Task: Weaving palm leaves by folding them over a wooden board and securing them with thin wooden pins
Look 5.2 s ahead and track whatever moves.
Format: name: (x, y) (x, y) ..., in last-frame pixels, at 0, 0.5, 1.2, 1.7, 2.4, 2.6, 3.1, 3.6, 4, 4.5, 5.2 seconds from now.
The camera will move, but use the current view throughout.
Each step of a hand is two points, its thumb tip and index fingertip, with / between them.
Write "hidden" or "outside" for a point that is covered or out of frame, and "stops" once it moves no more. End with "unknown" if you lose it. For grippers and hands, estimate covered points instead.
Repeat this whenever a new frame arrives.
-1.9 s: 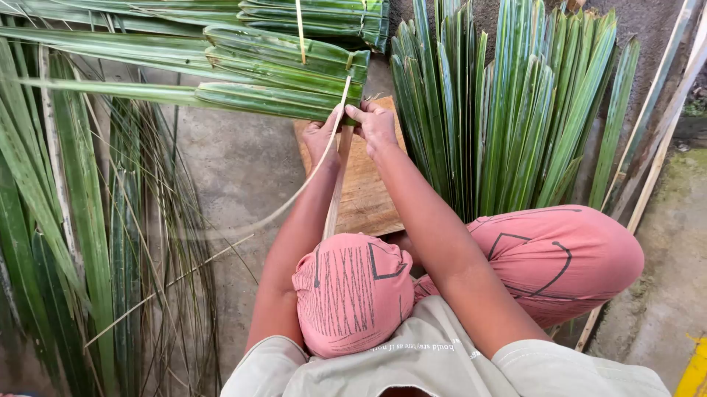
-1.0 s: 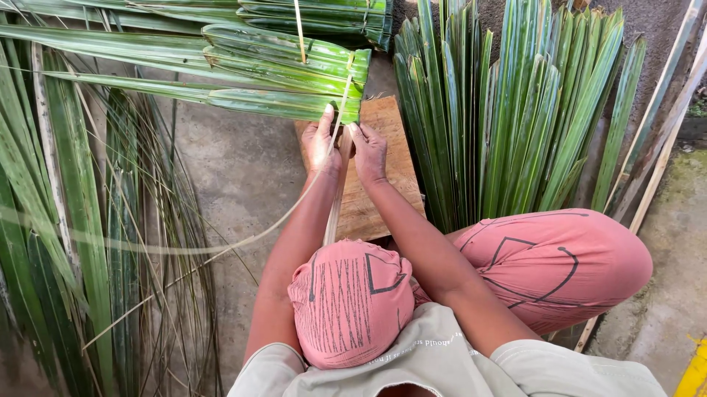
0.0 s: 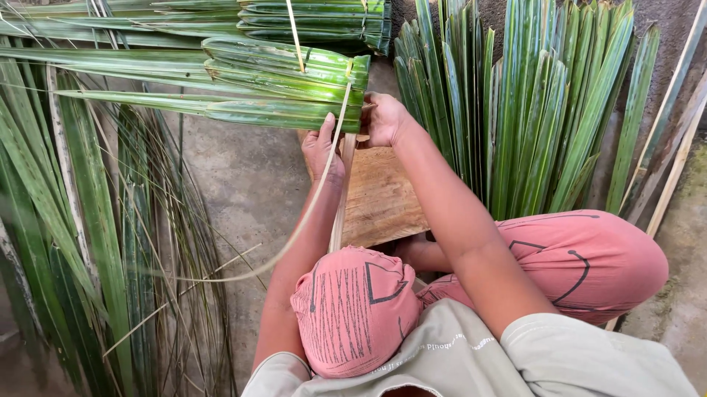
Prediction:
left hand: (329, 114)/(327, 118) (327, 113)/(327, 120) (331, 120)/(331, 128) (331, 118)/(329, 126) (336, 116)/(334, 120) (339, 116)/(336, 119) (343, 109)/(337, 115) (342, 110)/(338, 116) (345, 109)/(343, 117) stops
right hand: (362, 92)/(344, 109) (359, 105)/(349, 120) (347, 91)/(351, 102) (377, 105)/(378, 113) (364, 131)/(362, 130) (368, 125)/(365, 125) (367, 125)/(361, 129) (370, 123)/(361, 133) (387, 79)/(375, 77) (364, 89)/(365, 79) (373, 90)/(370, 99)

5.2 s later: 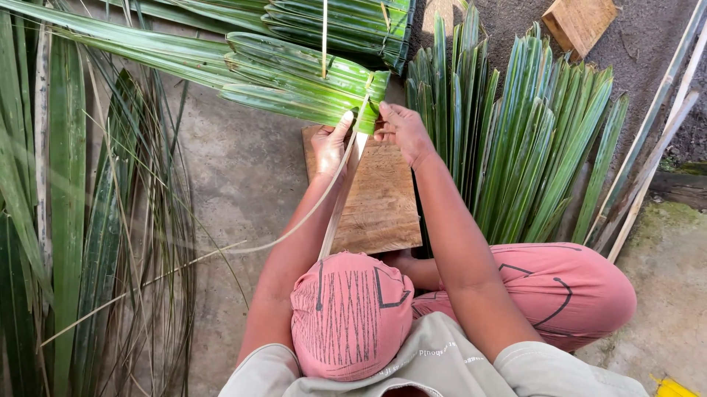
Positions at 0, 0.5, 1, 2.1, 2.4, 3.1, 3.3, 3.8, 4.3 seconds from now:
left hand: (348, 113)/(344, 120) (344, 107)/(337, 115) (339, 108)/(338, 120) (310, 109)/(303, 106) (309, 107)/(303, 107) (318, 105)/(334, 112) (335, 106)/(349, 124) (350, 108)/(349, 125) (352, 117)/(351, 130)
right hand: (381, 101)/(376, 108) (367, 133)/(377, 113) (366, 135)/(373, 110) (367, 136)/(371, 110) (363, 135)/(367, 110) (367, 128)/(367, 131) (370, 127)/(368, 135) (370, 125)/(367, 133) (360, 85)/(361, 78)

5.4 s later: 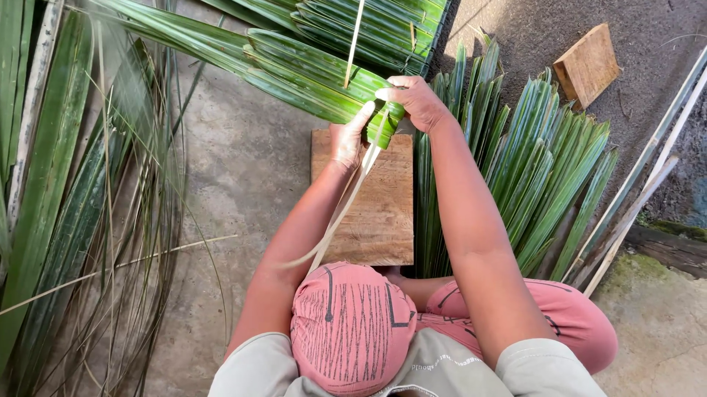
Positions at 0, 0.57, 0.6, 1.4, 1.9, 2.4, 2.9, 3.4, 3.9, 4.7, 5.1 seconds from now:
partly woven palm leaf panel: (324, 83) (324, 81) (325, 81) (322, 74) (313, 76) (316, 79) (298, 75) (314, 83) (332, 70) stops
left hand: (374, 95)/(364, 103) (369, 104)/(359, 101) (371, 104)/(356, 100) (355, 97)/(361, 117) (223, 48)/(207, 31) (245, 54)/(223, 20) (262, 128)/(246, 110) (296, 166)/(290, 154) (289, 173)/(285, 164) (283, 183)/(282, 173) (280, 184)/(279, 175)
right hand: (374, 94)/(380, 87) (373, 92)/(377, 87) (371, 93)/(378, 86) (378, 112)/(378, 108) (373, 115)/(372, 115) (375, 119)/(372, 114) (344, 118)/(348, 119) (372, 117)/(370, 117) (486, 192)/(490, 187) (493, 188)/(509, 191) (499, 174)/(501, 183)

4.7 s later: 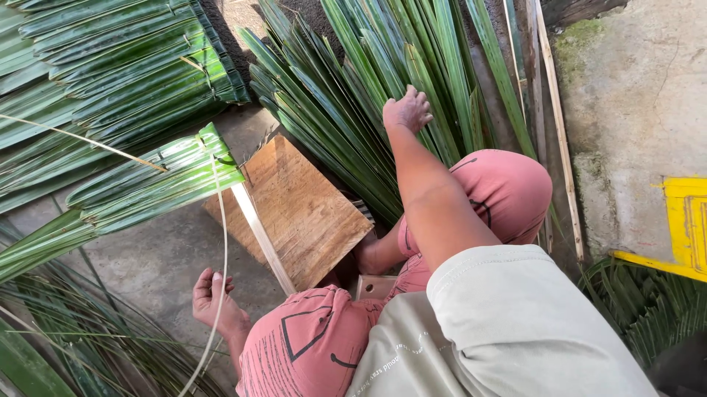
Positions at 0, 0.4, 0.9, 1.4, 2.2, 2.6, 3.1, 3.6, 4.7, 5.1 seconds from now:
single long green palm leaf: hidden (375, 72) (395, 33) (327, 174) (249, 183) (258, 171) (248, 172) stops
left hand: (215, 276)/(208, 270) (213, 279)/(206, 274) (218, 271)/(209, 268) (308, 245)/(308, 234) (136, 246)/(134, 250) (148, 225)/(145, 229) (152, 219)/(150, 224) (156, 220)/(159, 222) (214, 180)/(224, 186) (216, 177)/(224, 180)
right hand: (394, 101)/(410, 89) (383, 88)/(396, 89) (410, 64)/(416, 53) (352, 183)/(341, 166) (256, 192)/(255, 180) (269, 175)/(267, 165) (257, 172)/(256, 158) (251, 175)/(248, 161) (257, 173)/(252, 157) (251, 174)/(248, 160)

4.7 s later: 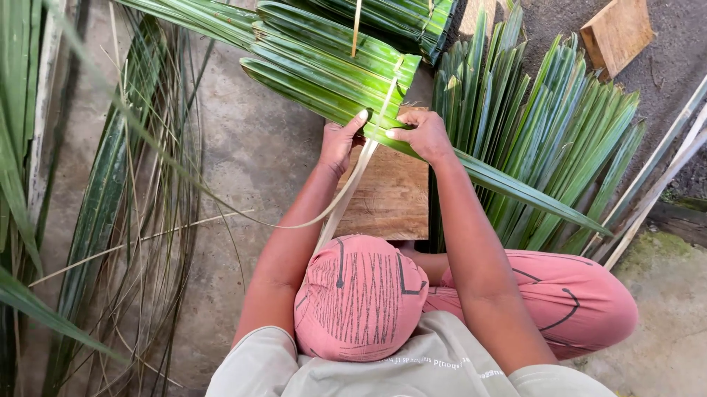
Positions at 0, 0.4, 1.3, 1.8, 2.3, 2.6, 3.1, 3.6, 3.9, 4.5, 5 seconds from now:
right hand: (389, 136)/(396, 121) (390, 134)/(396, 122) (395, 133)/(401, 123) (390, 140)/(398, 126) (398, 144)/(409, 131) (389, 141)/(403, 129) (386, 130)/(400, 128) (386, 126)/(400, 128) (385, 128)/(409, 120) (385, 127)/(392, 124) (381, 125)/(387, 121)

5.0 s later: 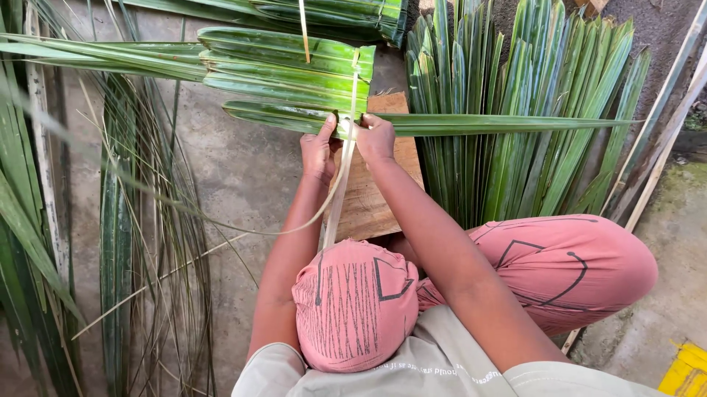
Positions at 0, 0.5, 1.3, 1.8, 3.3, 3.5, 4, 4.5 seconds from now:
single long green palm leaf: (346, 126) (306, 118) (285, 124) (281, 131) (288, 132) (289, 130) (289, 130) (288, 124)
left hand: (333, 115)/(330, 122) (326, 114)/(348, 146) (324, 117)/(320, 121) (317, 122)/(312, 126) (318, 125)/(317, 127) (325, 125)/(321, 127) (331, 124)/(326, 124) (331, 121)/(323, 117)
right hand: (349, 123)/(356, 116) (349, 119)/(353, 113) (347, 123)/(351, 118) (353, 132)/(371, 106) (356, 148)/(350, 151) (361, 141)/(354, 143) (365, 138)/(358, 140) (364, 136)/(358, 140)

